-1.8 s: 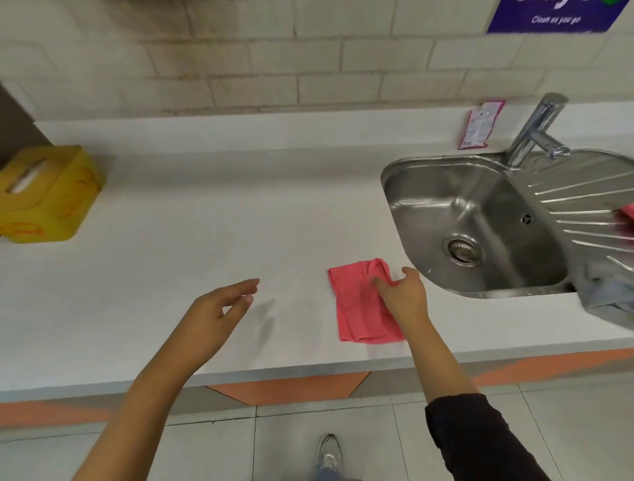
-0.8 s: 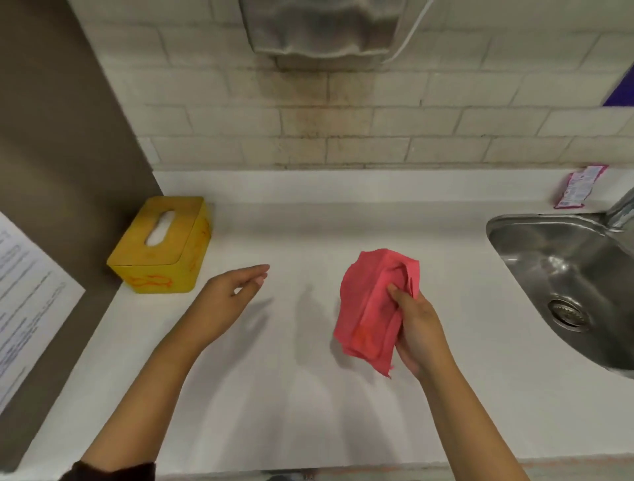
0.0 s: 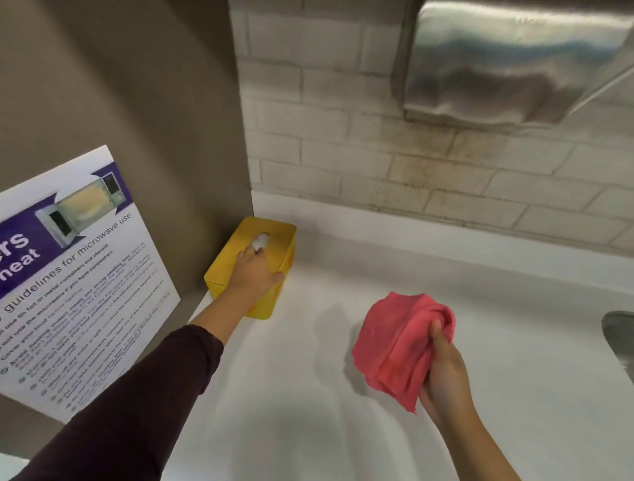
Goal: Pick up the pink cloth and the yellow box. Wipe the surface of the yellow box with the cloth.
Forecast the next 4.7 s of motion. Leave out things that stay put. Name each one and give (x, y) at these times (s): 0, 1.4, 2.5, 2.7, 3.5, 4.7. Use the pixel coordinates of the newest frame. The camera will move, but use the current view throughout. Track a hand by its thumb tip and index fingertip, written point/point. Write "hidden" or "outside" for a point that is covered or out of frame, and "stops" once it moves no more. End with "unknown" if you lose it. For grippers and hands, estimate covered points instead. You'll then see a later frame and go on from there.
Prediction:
pink cloth: (401, 345) (483, 391) (447, 376) (449, 370) (434, 374) (442, 373)
yellow tissue box: (253, 266) (391, 389) (387, 382) stops
left hand: (282, 272)/(261, 256) (378, 358)/(402, 343) (370, 354)/(392, 339) (370, 354)/(391, 338) (371, 354)/(391, 338) (379, 352)/(395, 338)
right hand: (431, 317)/(407, 318) (475, 381)/(487, 343) (442, 377)/(437, 341) (456, 367)/(450, 344) (429, 372)/(424, 336) (455, 371)/(430, 349)

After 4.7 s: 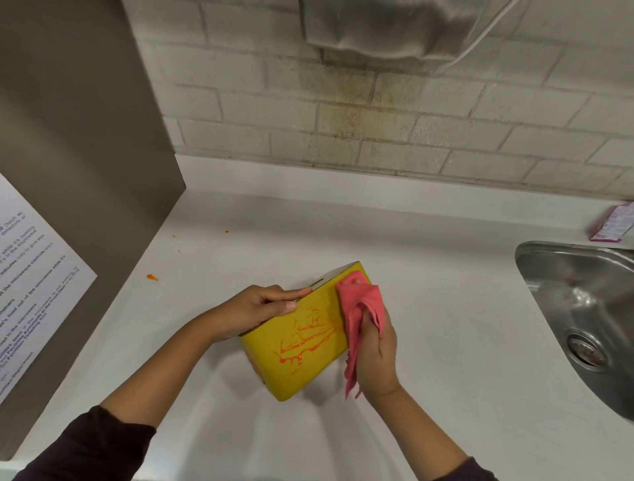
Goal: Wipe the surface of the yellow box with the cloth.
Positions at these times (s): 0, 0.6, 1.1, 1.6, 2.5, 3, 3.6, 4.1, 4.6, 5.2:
pink cloth: (359, 312) (345, 312) (341, 316) (340, 314) (334, 322) (329, 323) (313, 329) (310, 333) (306, 335) (289, 347)
left hand: (298, 301)/(314, 287) (297, 292)/(313, 285) (299, 293)/(314, 287) (297, 292)/(314, 285) (295, 290)/(310, 283) stops
right hand: (366, 308)/(349, 293) (345, 307)/(343, 280) (340, 312)/(339, 285) (343, 313)/(340, 289) (340, 314)/(321, 309) (334, 318)/(316, 301) (310, 325)/(306, 288) (308, 328)/(297, 299) (306, 336)/(294, 304) (288, 343)/(275, 307)

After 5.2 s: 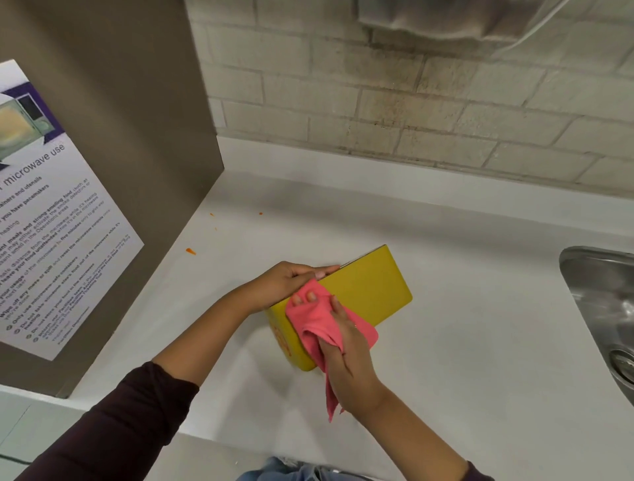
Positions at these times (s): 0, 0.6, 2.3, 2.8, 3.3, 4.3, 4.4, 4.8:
pink cloth: (321, 325) (334, 363) hidden (396, 362) (395, 290) (362, 275) (370, 273) (350, 279)
yellow tissue box: (339, 306) (339, 305) (349, 283) (316, 270) (314, 281) (307, 286) stops
left hand: (323, 274)/(339, 269) (327, 274)/(342, 269) (349, 227)/(358, 219) (287, 234)/(306, 230) (279, 246)/(306, 241) stops
right hand: (319, 322)/(311, 285) (339, 355)/(322, 335) unknown

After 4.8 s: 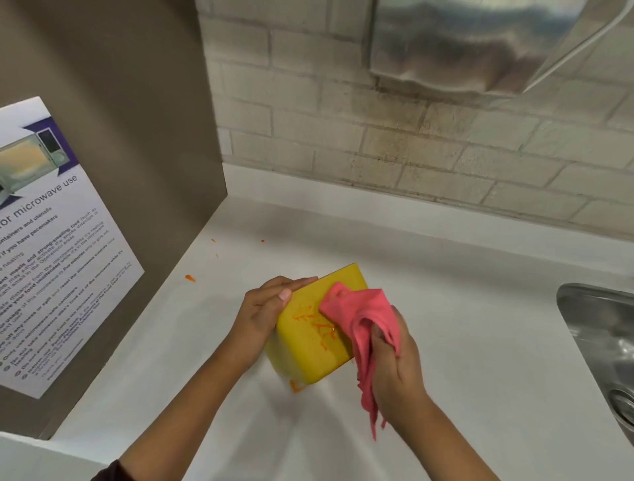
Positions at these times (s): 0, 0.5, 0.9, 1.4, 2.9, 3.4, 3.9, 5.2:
pink cloth: (363, 323) (362, 324) (351, 321) (346, 326) (342, 338) (332, 353) (346, 390) hidden
left hand: (291, 288)/(317, 279) (294, 292)/(319, 283) (293, 291)/(319, 283) (292, 289)/(318, 282) (296, 291)/(321, 284) (289, 284)/(318, 279) (286, 282)/(316, 279) (327, 271)/(338, 272)
right hand: (370, 316)/(352, 302) (373, 320)/(351, 304) (359, 320)/(342, 298) (359, 328)/(333, 321) (357, 325)/(330, 328) (340, 334)/(318, 354) (356, 380)/(334, 382) unknown

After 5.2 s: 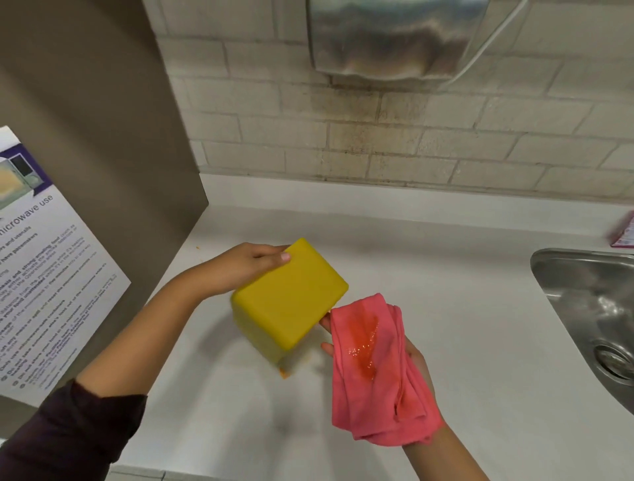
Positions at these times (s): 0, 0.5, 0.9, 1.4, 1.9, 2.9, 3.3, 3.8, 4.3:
pink cloth: hidden hidden hidden (372, 386) (362, 365) (348, 317) (330, 307) (312, 297) (306, 298)
yellow tissue box: (287, 301) (261, 302) (252, 316) (263, 325) (267, 326) (275, 338) (274, 335) (269, 333) (268, 331)
left hand: (292, 257)/(303, 257) (249, 272)/(251, 268) (212, 312)/(225, 296) (219, 333)/(230, 312) (223, 334)/(232, 314) (227, 338)/(243, 318) stops

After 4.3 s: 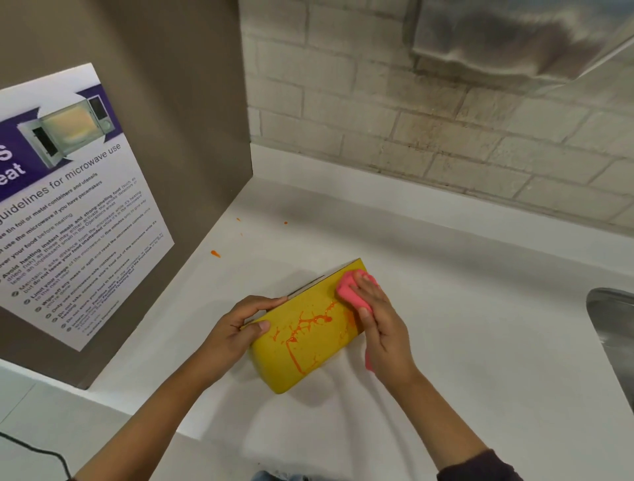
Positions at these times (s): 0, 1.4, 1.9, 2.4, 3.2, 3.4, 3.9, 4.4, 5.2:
pink cloth: (356, 298) (325, 316) (332, 316) (322, 320) (293, 327) (305, 321) (301, 322) (274, 344) (353, 409)
left hand: (267, 321)/(285, 302) (264, 317)/(281, 303) (264, 313)/(283, 302) (269, 311)/(283, 302) (267, 305)/(286, 299) (267, 304)/(287, 300) (261, 305)/(285, 297) stops
right hand: (363, 300)/(345, 280) (335, 323)/(315, 302) (342, 314)/(322, 296) (333, 316)/(312, 299) (302, 336)/(283, 316) (316, 321)/(294, 300) (311, 319)/(291, 303) (287, 338)/(266, 330) (339, 382)/(328, 393)

